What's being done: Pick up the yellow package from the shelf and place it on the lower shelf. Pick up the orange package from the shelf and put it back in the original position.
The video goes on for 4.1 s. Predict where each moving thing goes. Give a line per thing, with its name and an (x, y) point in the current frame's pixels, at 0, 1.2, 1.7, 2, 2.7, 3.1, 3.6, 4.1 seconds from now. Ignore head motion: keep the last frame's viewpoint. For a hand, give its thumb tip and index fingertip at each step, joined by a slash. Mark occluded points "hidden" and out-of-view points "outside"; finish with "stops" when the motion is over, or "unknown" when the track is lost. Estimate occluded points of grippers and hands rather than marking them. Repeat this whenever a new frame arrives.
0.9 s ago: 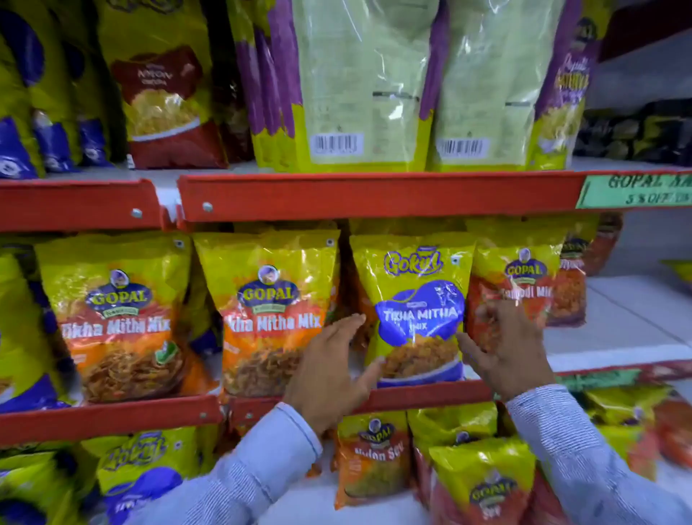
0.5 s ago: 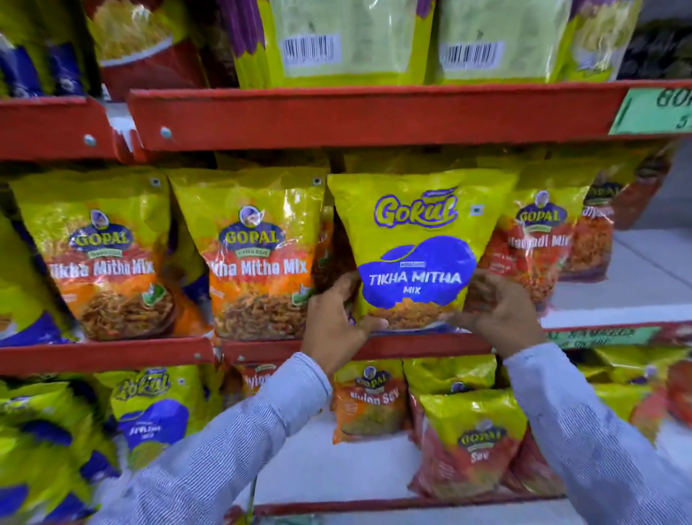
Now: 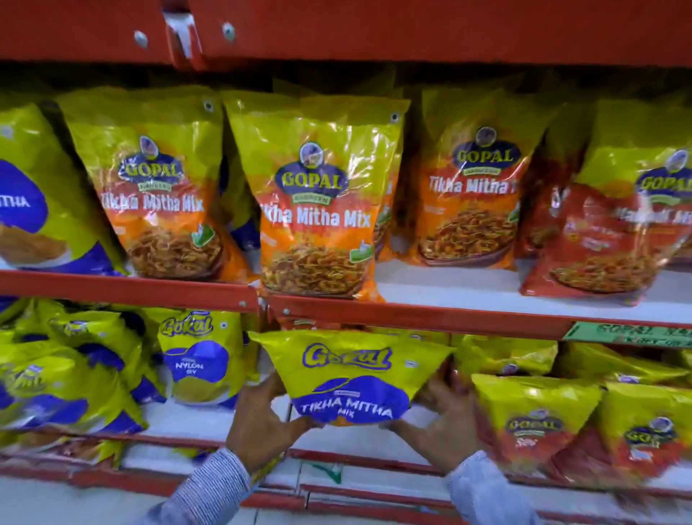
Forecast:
yellow and blue Gokul Tikha Mitha Mix packet: (351, 384) (323, 364) stops
orange and yellow Gopal Tikha Mitha Mix packet: (158, 193) (164, 195) (141, 196) (195, 186) (487, 213) (498, 218) (480, 222) (478, 218)
left hand: (335, 419)/(320, 380) (144, 261)/(96, 218) (136, 274)/(104, 230) (164, 300)/(128, 238) (483, 285)/(452, 247) (489, 172)/(475, 118) (458, 134)/(491, 86) (449, 224)/(453, 165)
right hand: (373, 425)/(391, 383) (187, 267)/(222, 233) (155, 271)/(181, 215) (206, 290)/(228, 228) (508, 278)/(515, 247) (610, 165)/(618, 137) (572, 128)/(574, 104) (503, 205)/(540, 138)

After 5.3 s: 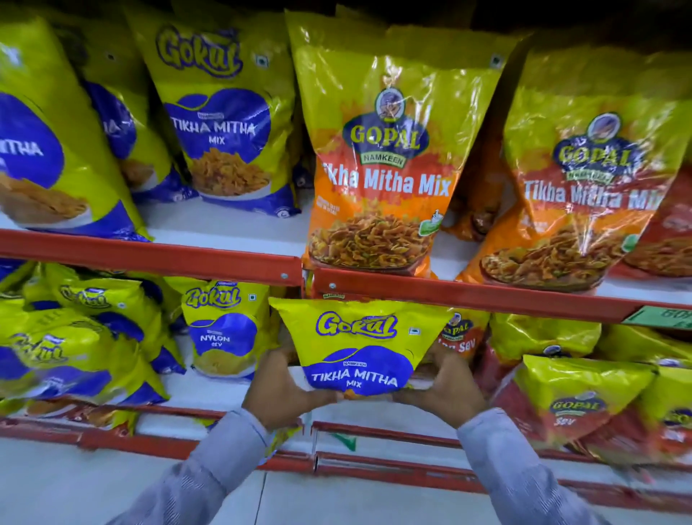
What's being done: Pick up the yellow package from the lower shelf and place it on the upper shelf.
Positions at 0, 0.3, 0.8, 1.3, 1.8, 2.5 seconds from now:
yellow and blue Gokul Tikha Mitha Mix packet: (357, 354) (337, 302) (182, 165) (212, 155) (213, 165) (215, 157)
left hand: (344, 398)/(330, 357) (316, 371)/(299, 313) (139, 210)/(145, 185) (174, 183)/(172, 165) (135, 56)/(148, 46) (177, 118)/(170, 52)
right hand: (392, 402)/(398, 354) (390, 365)/(391, 306) (207, 218)/(230, 163) (225, 204)/(252, 161) (234, 63)/(230, 18) (241, 126)/(238, 49)

